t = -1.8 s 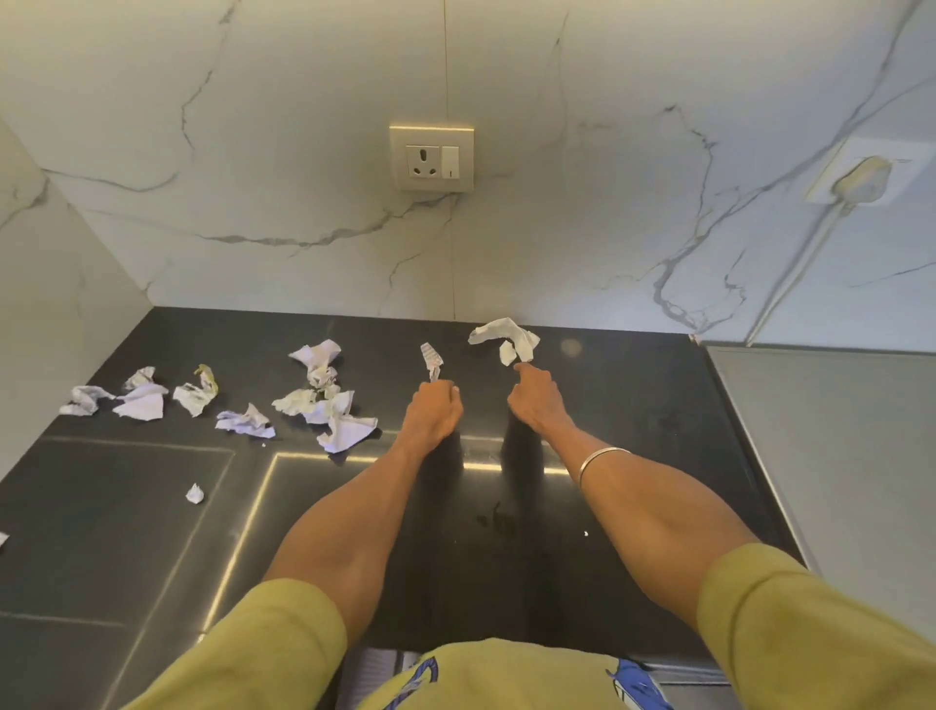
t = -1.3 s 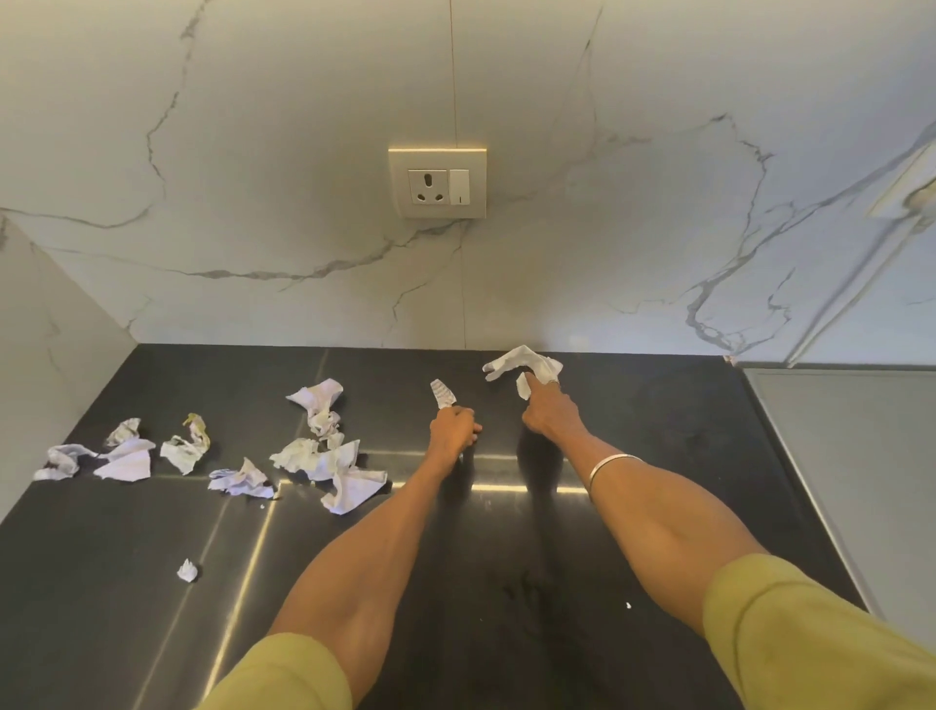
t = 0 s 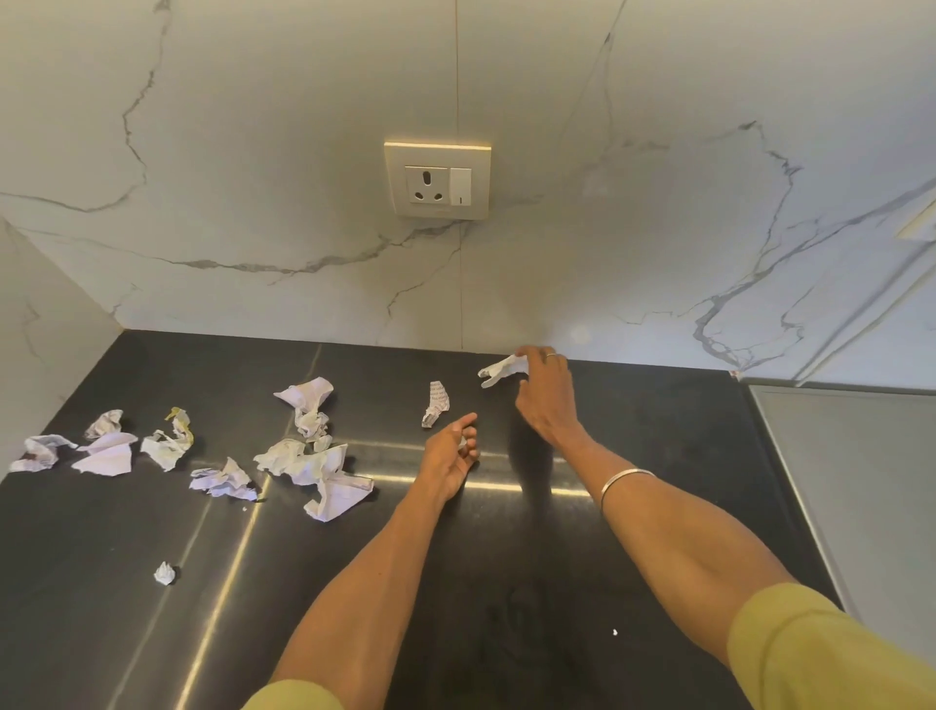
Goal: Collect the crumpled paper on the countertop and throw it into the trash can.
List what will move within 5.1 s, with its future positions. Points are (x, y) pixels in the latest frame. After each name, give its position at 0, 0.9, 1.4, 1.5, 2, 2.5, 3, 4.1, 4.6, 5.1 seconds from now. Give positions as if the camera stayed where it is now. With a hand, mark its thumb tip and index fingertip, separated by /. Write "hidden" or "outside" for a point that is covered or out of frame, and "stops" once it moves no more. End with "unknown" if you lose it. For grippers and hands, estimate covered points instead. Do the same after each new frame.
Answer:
large white crumpled paper: (505, 367) (504, 426) (440, 481) (436, 490) (424, 503) (422, 508) (384, 548) (318, 558) (305, 553) (300, 572)
printed paper strip: (436, 403) (436, 403) (436, 403) (436, 403) (425, 417) (432, 450) (360, 536) hidden hidden hidden
lilac crumpled paper: (338, 496) (338, 496) (338, 496) (338, 496) (338, 496) (338, 496) (338, 496) (335, 494) (314, 485) (234, 549)
left hand: (468, 441)/(477, 424) (464, 440)/(472, 425) (432, 443)/(447, 448) (428, 452)/(435, 465) (432, 470)/(435, 476) (424, 480)/(432, 483) (337, 520)/(372, 510) (289, 539)/(290, 541) (285, 526)/(284, 526) (252, 561)/(269, 545)
right hand: (526, 386)/(521, 357) (512, 411)/(497, 408) (433, 470)/(427, 442) (423, 481)/(417, 451) (432, 423)/(422, 399) (433, 457)/(430, 448) (363, 544)/(363, 535) (336, 524)/(328, 490) (328, 494)/(325, 476) (247, 571)/(257, 545)

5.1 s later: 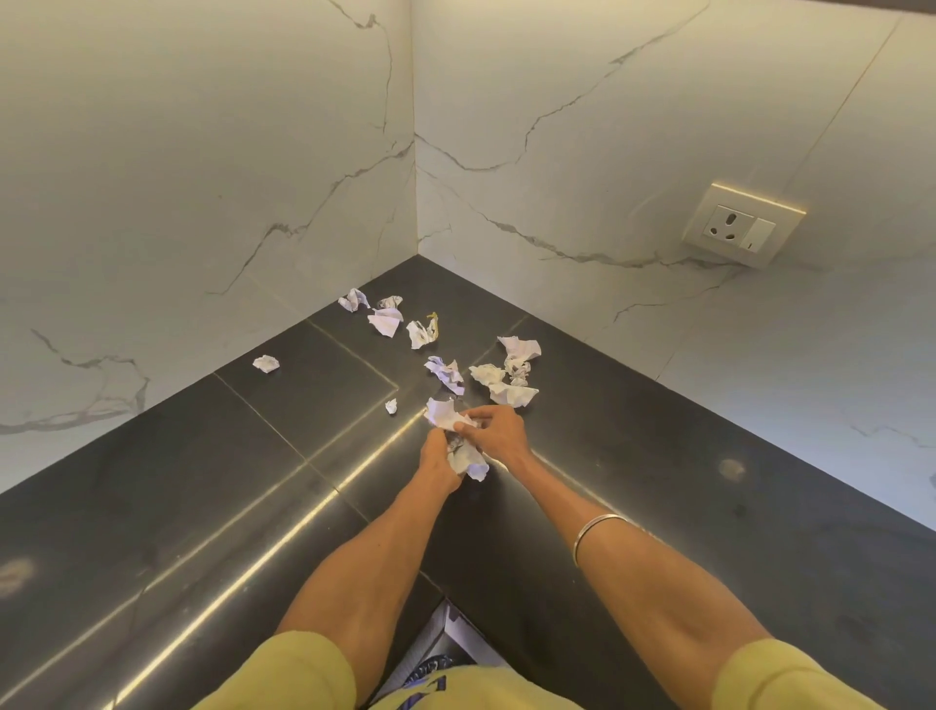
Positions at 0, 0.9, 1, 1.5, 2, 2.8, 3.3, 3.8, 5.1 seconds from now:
large white crumpled paper: (469, 461) (446, 472) (440, 471) (443, 440) (438, 438) (437, 440) (443, 463) (458, 532) outside
lilac crumpled paper: (446, 414) (438, 446) (437, 445) (445, 418) (441, 415) (440, 417) (445, 438) (459, 500) outside
white-lilac crumpled paper: (513, 394) (513, 394) (513, 394) (504, 392) (504, 394) (499, 424) (496, 445) (493, 520) outside
cream crumpled paper: (487, 375) (487, 375) (487, 375) (487, 375) (487, 375) (478, 385) (504, 409) (507, 478) (494, 702)
left hand: (457, 427)/(468, 425) (446, 429)/(446, 434) (444, 429)/(443, 433) (455, 401)/(452, 407) (452, 397)/(450, 401) (450, 398)/(451, 405) (453, 422)/(451, 429) (466, 486)/(464, 490) outside
right hand: (456, 428)/(465, 418) (473, 426)/(457, 426) (494, 420)/(473, 411) (499, 400)/(505, 384) (499, 394)/(508, 398) (474, 392)/(488, 387) (493, 413)/(495, 429) (496, 483)/(495, 518) (500, 690)/outside

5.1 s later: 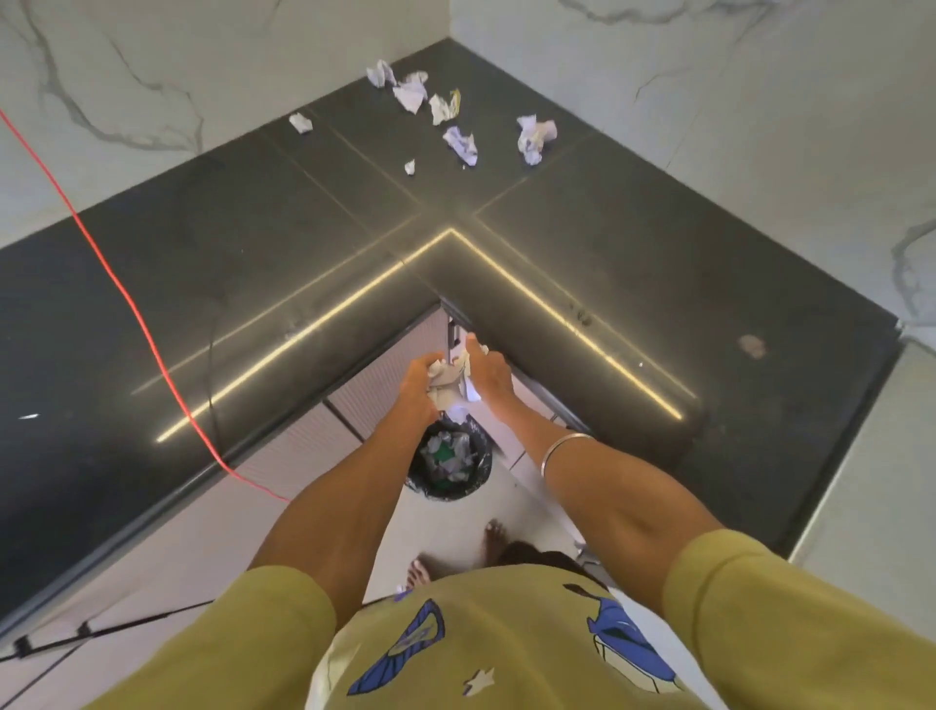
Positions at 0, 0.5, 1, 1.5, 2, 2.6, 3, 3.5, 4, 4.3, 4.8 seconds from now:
large white crumpled paper: (448, 395) (435, 441) (443, 461) (435, 449) hidden hidden hidden hidden hidden hidden hidden
lilac crumpled paper: (445, 375) (432, 423) (440, 450) hidden hidden hidden hidden hidden hidden hidden hidden
white-lilac crumpled paper: (471, 388) (457, 437) (458, 459) hidden hidden hidden hidden hidden hidden hidden hidden
cream crumpled paper: (468, 356) (454, 414) (458, 443) hidden hidden hidden hidden hidden hidden hidden hidden
left hand: (449, 362)/(449, 372) (433, 412)/(433, 423) (434, 440)/(434, 441) (427, 443)/(429, 451) (427, 431)/(429, 436) (434, 417)/(429, 422) (417, 363)/(423, 346) (408, 307)/(401, 286) (418, 246)/(409, 233) (413, 210)/(416, 219) (399, 181)/(403, 172)
right hand: (470, 333)/(465, 363) (469, 383)/(461, 404) (469, 428)/(463, 436) (466, 433)/(457, 449) (465, 411)/(456, 435) (469, 399)/(477, 402) (457, 357)/(458, 352) (471, 296)/(475, 277) (485, 231)/(485, 223) (494, 209)/(491, 211) (479, 172)/(490, 156)

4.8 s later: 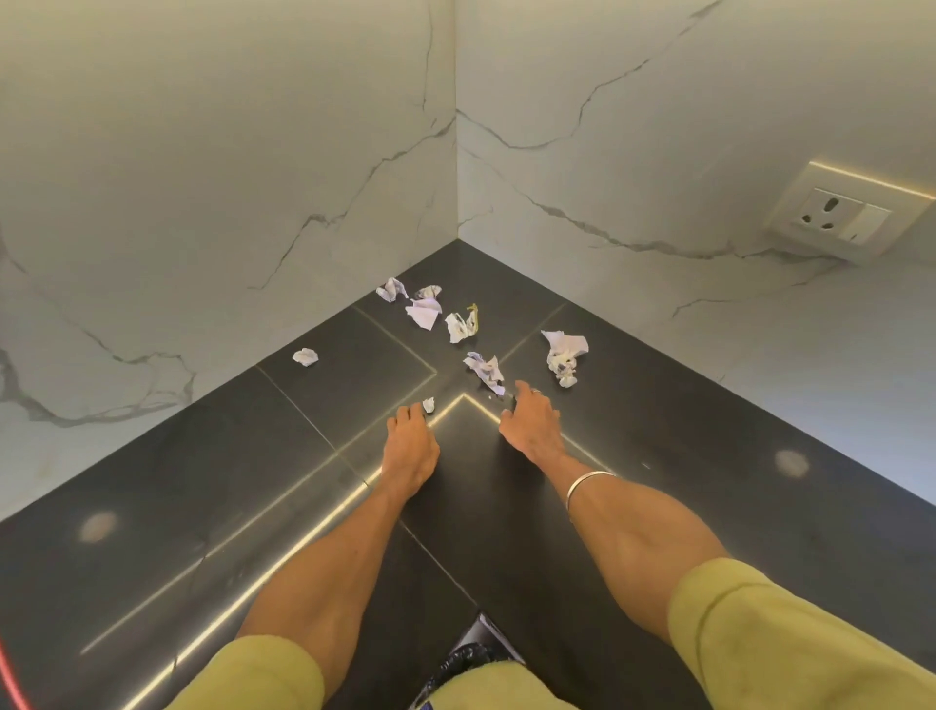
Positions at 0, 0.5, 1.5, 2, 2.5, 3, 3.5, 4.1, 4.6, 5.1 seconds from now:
purple-marked crumpled paper: (483, 372) (481, 364) (424, 406) (435, 409) (440, 407) (438, 409) (441, 408) (493, 389) (490, 393) (489, 401)
small crumpled paper scrap: (494, 367) (494, 367) (494, 367) (432, 346) (437, 346) (429, 356) hidden hidden hidden hidden
printed white crumpled paper: (563, 367) (563, 367) (563, 367) (563, 367) (563, 367) (563, 367) (563, 367) (557, 360) (546, 373) (500, 365)
left hand: (418, 433)/(422, 416) (432, 398)/(429, 400) (419, 406)/(430, 396) (433, 386)/(428, 394) (434, 381)/(436, 383) (434, 385)/(440, 385) (435, 378)/(438, 385) (490, 357)/(500, 367) (491, 362)/(495, 369) (487, 369)/(495, 378)
right hand: (511, 414)/(520, 389) (477, 370)/(485, 354) (422, 416)/(421, 401) (451, 378)/(449, 367) (465, 383)/(454, 376) (450, 379)/(448, 379) (444, 394)/(440, 408) (567, 379)/(564, 350) (547, 373)/(547, 374) (497, 365)/(506, 360)

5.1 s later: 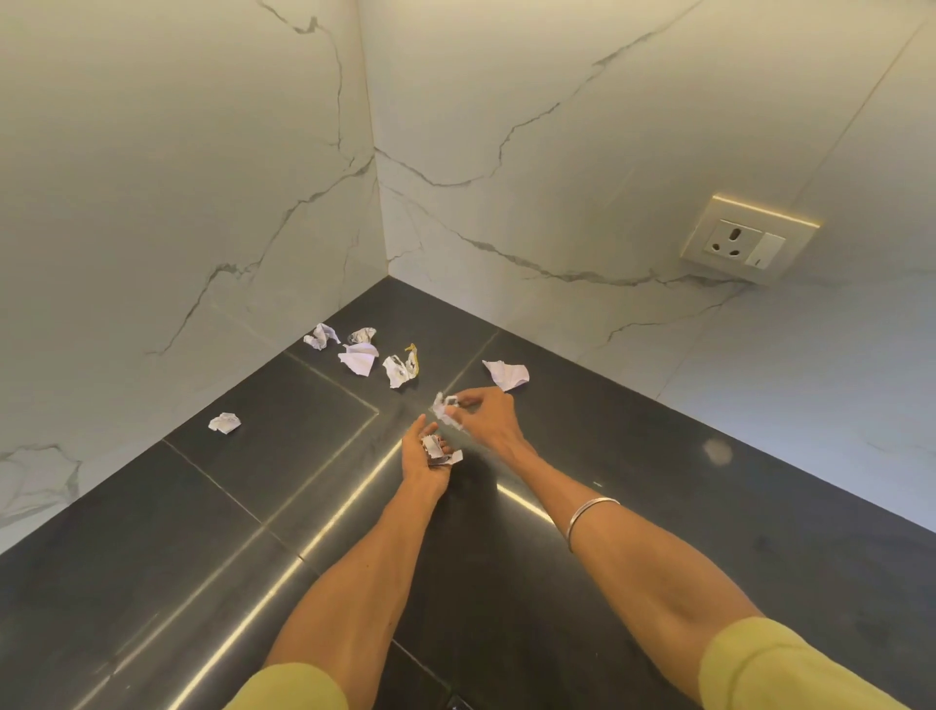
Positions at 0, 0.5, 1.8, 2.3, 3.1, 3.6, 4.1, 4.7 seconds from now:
purple-marked crumpled paper: (439, 449) (432, 456) (424, 454) (383, 478) hidden hidden hidden hidden
pale pink paper piece: (506, 375) (506, 375) (468, 423) (415, 463) (362, 445) (342, 420) (356, 419) (357, 412)
white and yellow crumpled paper: (401, 367) (401, 367) (401, 367) (401, 367) (401, 367) (401, 367) (390, 380) (364, 396)
left hand: (434, 416)/(443, 423) (431, 420)/(439, 432) (420, 424)/(421, 433) (375, 447)/(380, 454) (361, 429)/(364, 439) (313, 395)/(344, 408) (349, 401)/(354, 413) (343, 391)/(360, 387)
right hand: (444, 412)/(452, 404) (439, 457)/(424, 447) (477, 432)/(475, 430) (414, 452)/(418, 461) (364, 468)/(381, 436) (407, 398)/(392, 375) (394, 386)/(389, 386) (350, 391)/(349, 390)

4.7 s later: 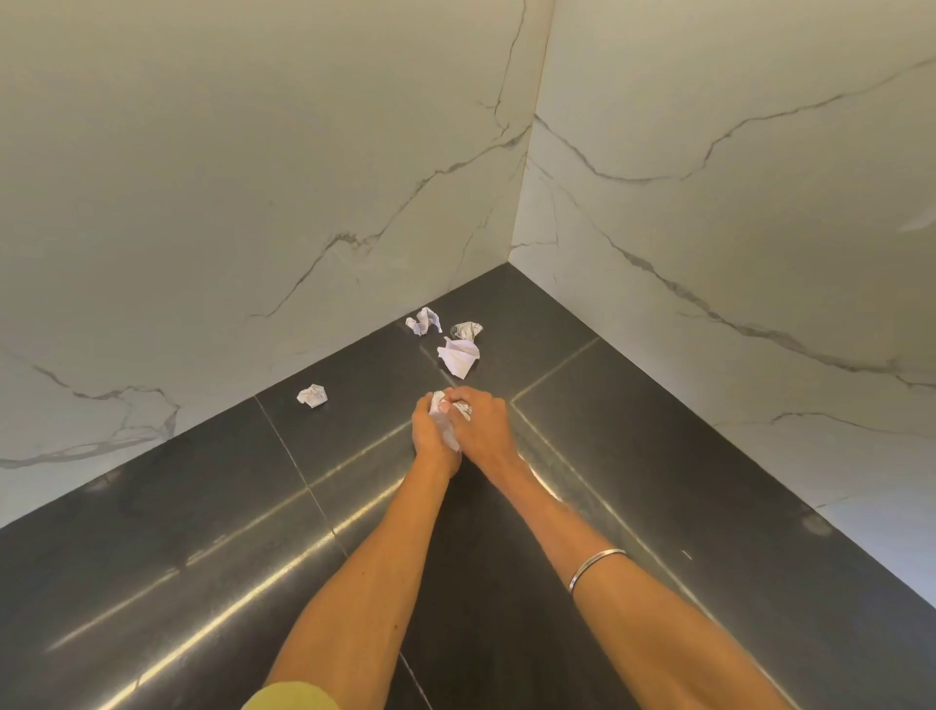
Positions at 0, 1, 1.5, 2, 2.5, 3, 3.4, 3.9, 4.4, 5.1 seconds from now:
white and yellow crumpled paper: (456, 408) (419, 408) (424, 412) (428, 415) (423, 432) hidden hidden hidden hidden hidden
pale pink paper piece: (458, 357) (458, 357) (450, 373) (452, 381) (411, 404) (409, 397) (407, 388) (417, 396) (418, 400) (423, 404)
left hand: (435, 397)/(454, 397) (424, 386)/(421, 395) (423, 385)/(420, 397) (422, 386)/(425, 394) (409, 389)/(420, 401) (404, 373)/(423, 390) (419, 370)/(418, 386) (414, 374)/(419, 373) (417, 372)/(421, 378) (418, 372)/(429, 382)
right hand: (444, 405)/(442, 400) (435, 383)/(445, 356) (451, 386)/(456, 374) (457, 387)/(462, 377) (414, 408)/(417, 412) (419, 420)/(418, 412) (426, 409)/(420, 390) (460, 361)/(455, 318) (454, 346)/(462, 331) (420, 345)/(415, 318)

